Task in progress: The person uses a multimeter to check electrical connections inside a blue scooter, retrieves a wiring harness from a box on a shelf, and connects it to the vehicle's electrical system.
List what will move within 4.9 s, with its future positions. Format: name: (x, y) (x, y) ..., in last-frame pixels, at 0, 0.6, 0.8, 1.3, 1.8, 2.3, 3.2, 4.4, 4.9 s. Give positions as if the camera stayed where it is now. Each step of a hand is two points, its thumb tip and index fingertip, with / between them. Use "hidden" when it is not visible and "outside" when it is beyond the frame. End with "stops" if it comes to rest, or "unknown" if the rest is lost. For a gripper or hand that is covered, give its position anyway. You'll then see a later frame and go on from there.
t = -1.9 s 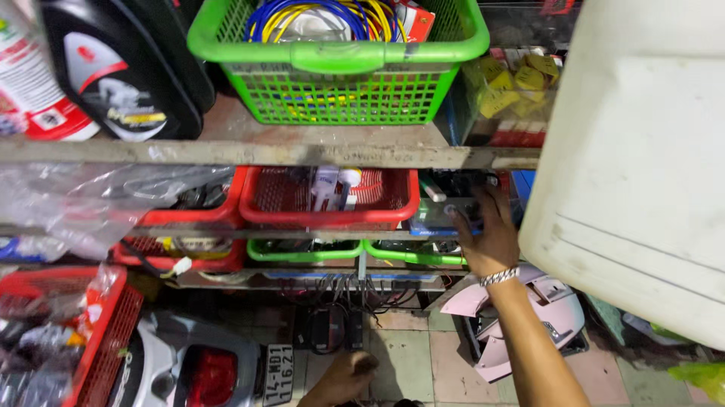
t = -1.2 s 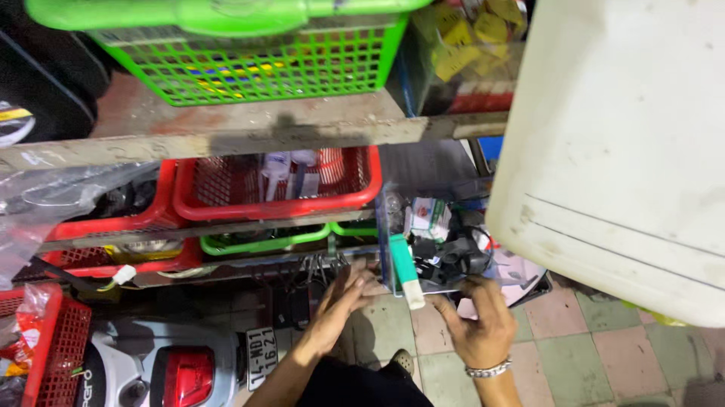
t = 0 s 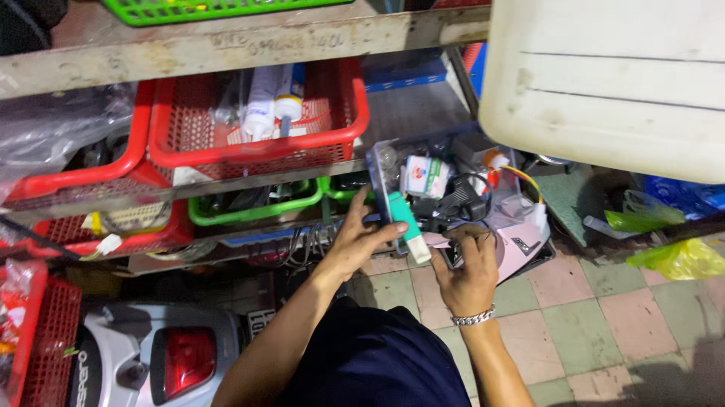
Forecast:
clear plastic parts box: (444, 190) (450, 240) (432, 250) (425, 278) (421, 216) (389, 154) hidden (119, 273) (119, 273)
left hand: (401, 229)/(367, 184) (390, 278)/(373, 223) (376, 287)/(363, 231) (363, 304)/(355, 263) (334, 277)/(338, 264) (310, 287)/(314, 277) (351, 249)/(353, 235) (246, 328)/(238, 316) (258, 329)/(257, 318)
right hand: (429, 248)/(450, 233) (469, 285)/(452, 269) (442, 301)/(441, 275) (440, 325)/(427, 308) (451, 273)/(435, 257) (425, 173)/(406, 179) (255, 216)/(268, 210) (133, 244)/(122, 209) (196, 229)/(205, 203)

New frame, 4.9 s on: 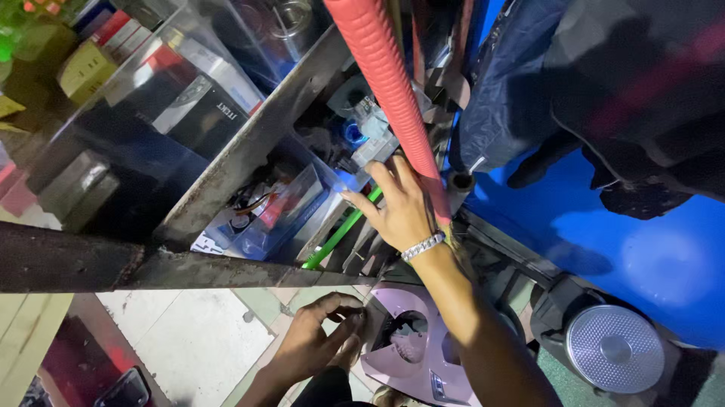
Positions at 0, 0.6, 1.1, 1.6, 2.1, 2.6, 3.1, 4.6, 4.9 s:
clear plastic parts box: (268, 206) (268, 206) (294, 189) (277, 253) (397, 373) (479, 381) outside outside outside
left hand: (355, 321)/(360, 306) (343, 314)/(342, 297) (233, 237)/(221, 213) (254, 265)/(247, 246) outside outside outside outside outside
right hand: (346, 195)/(368, 168) (338, 182)/(352, 159) (351, 203)/(373, 149) (359, 363)/(363, 325) outside/(461, 384) outside outside outside outside

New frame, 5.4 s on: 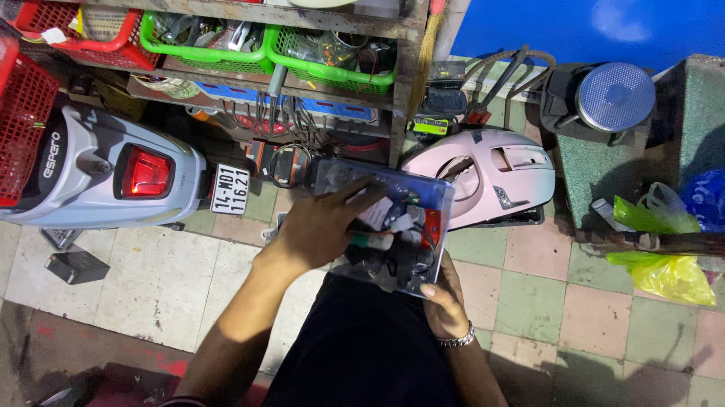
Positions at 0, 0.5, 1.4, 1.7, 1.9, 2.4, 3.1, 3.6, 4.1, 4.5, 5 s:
clear plastic parts box: (385, 226) (381, 233) (383, 227) (388, 217) (402, 215) (406, 220) (527, 29) (527, 3) outside outside hidden
grey finned module with wiring harness and white plug: (274, 234) (242, 211) (343, 263) (298, 205) (301, 210) (314, 231) (390, 77) (392, 81) (410, 90) (436, 195) outside
small white and green carton: (374, 209) (279, 196) (354, 245) (385, 239) (385, 239) (385, 239) (385, 239) (385, 239) hidden hidden hidden
left hand: (349, 232)/(380, 185) (291, 229)/(270, 173) (353, 277)/(349, 228) (322, 218)/(315, 217) (322, 220)/(319, 218) (336, 240)/(335, 215) (423, 77)/(426, 44) (423, 76)/(419, 34) (445, 86)/(455, 84) (454, 225)/(483, 215) outside
right hand: (426, 289)/(426, 241) (435, 295)/(426, 244) (433, 280)/(419, 247) (444, 272)/(421, 242) (456, 273)/(431, 244) (465, 284)/(453, 255) (619, 140)/(584, 107) (634, 105)/(590, 98) (525, 68)/(533, 51) (475, 197)/(458, 190) outside

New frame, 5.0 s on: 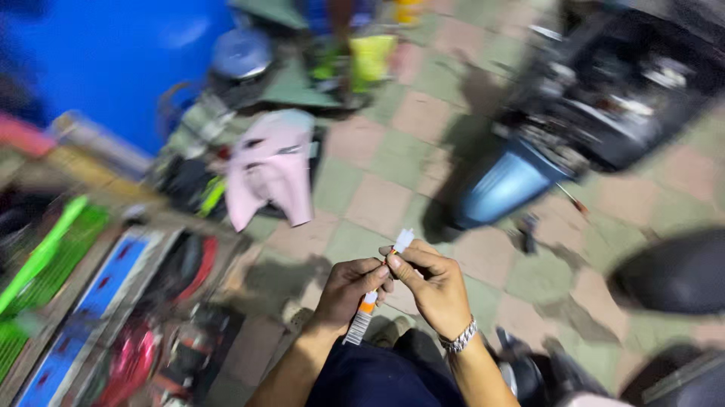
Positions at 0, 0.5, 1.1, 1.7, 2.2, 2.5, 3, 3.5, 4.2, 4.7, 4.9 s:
grey finned module with wiring harness and white plug: (369, 298) (568, 303) outside outside outside outside outside outside stops
left hand: (383, 270)/(390, 277) (587, 287)/(584, 290) outside outside outside outside outside outside stops
right hand: (394, 260)/(386, 252) (614, 289)/(609, 288) outside outside outside outside outside outside stops

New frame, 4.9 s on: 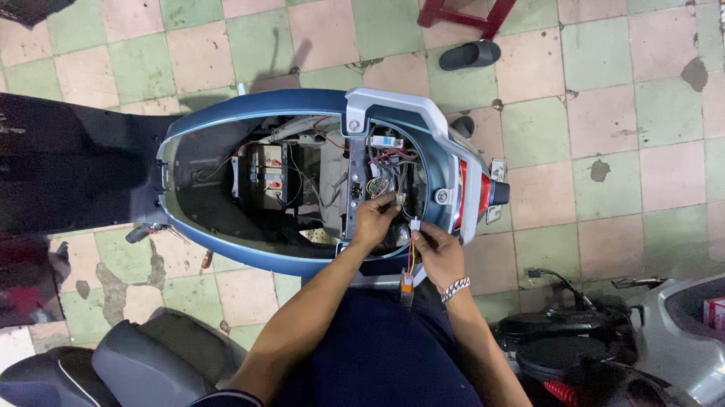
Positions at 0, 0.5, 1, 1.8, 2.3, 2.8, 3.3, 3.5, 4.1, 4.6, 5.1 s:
grey finned module with wiring harness and white plug: (408, 282) (404, 281) (405, 282) (409, 280) (409, 275) (424, 276) (426, 246) (425, 245) (428, 259) (439, 239) (425, 241)
left hand: (399, 208)/(399, 194) (399, 210)/(399, 196) (398, 210)/(400, 197) (398, 202)/(404, 197) (397, 201)/(405, 200) (399, 203)/(409, 198) (398, 202)/(406, 204) (396, 199)/(405, 203) (396, 200)/(403, 208) (397, 216)/(404, 215) (395, 213)/(403, 204)
right hand: (414, 233)/(415, 226) (416, 236)/(410, 231) (414, 236)/(409, 227) (419, 231)/(413, 227) (421, 224)/(411, 220) (423, 218)/(418, 218) (399, 185)/(406, 193) (400, 185)/(405, 190) (404, 186)/(412, 189) (414, 177)/(420, 184) (419, 196)/(415, 198)

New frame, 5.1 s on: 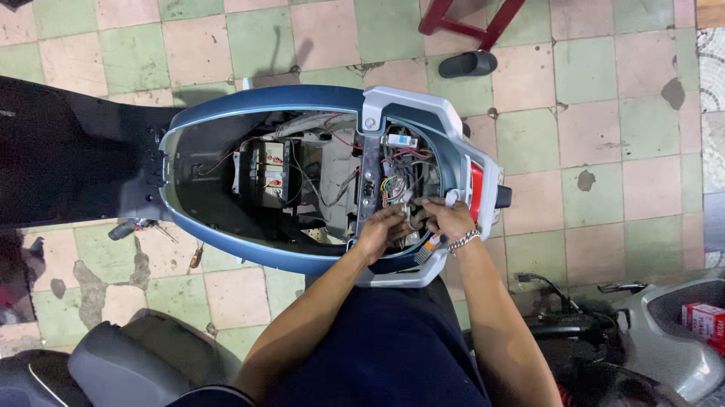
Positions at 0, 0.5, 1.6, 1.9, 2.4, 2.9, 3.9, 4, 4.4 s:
grey finned module with wiring harness and white plug: (431, 244) (425, 252) (418, 257) (419, 258) (421, 255) (423, 258) (413, 229) (413, 232) hidden
left hand: (401, 216)/(409, 208) (401, 210)/(406, 207) (417, 200)/(415, 196) (414, 201)/(414, 197) (413, 197)/(413, 201) (417, 199)/(413, 207) (409, 250)/(405, 234) (416, 253)/(411, 242) (288, 271)/(280, 261)
right hand: (426, 200)/(421, 202) (443, 208)/(431, 212) (423, 214)/(412, 220) (421, 213)/(411, 221) (423, 209)/(413, 216) (422, 208)/(416, 216) (425, 206)/(432, 200) (411, 216)/(425, 196) (329, 242)/(329, 228)

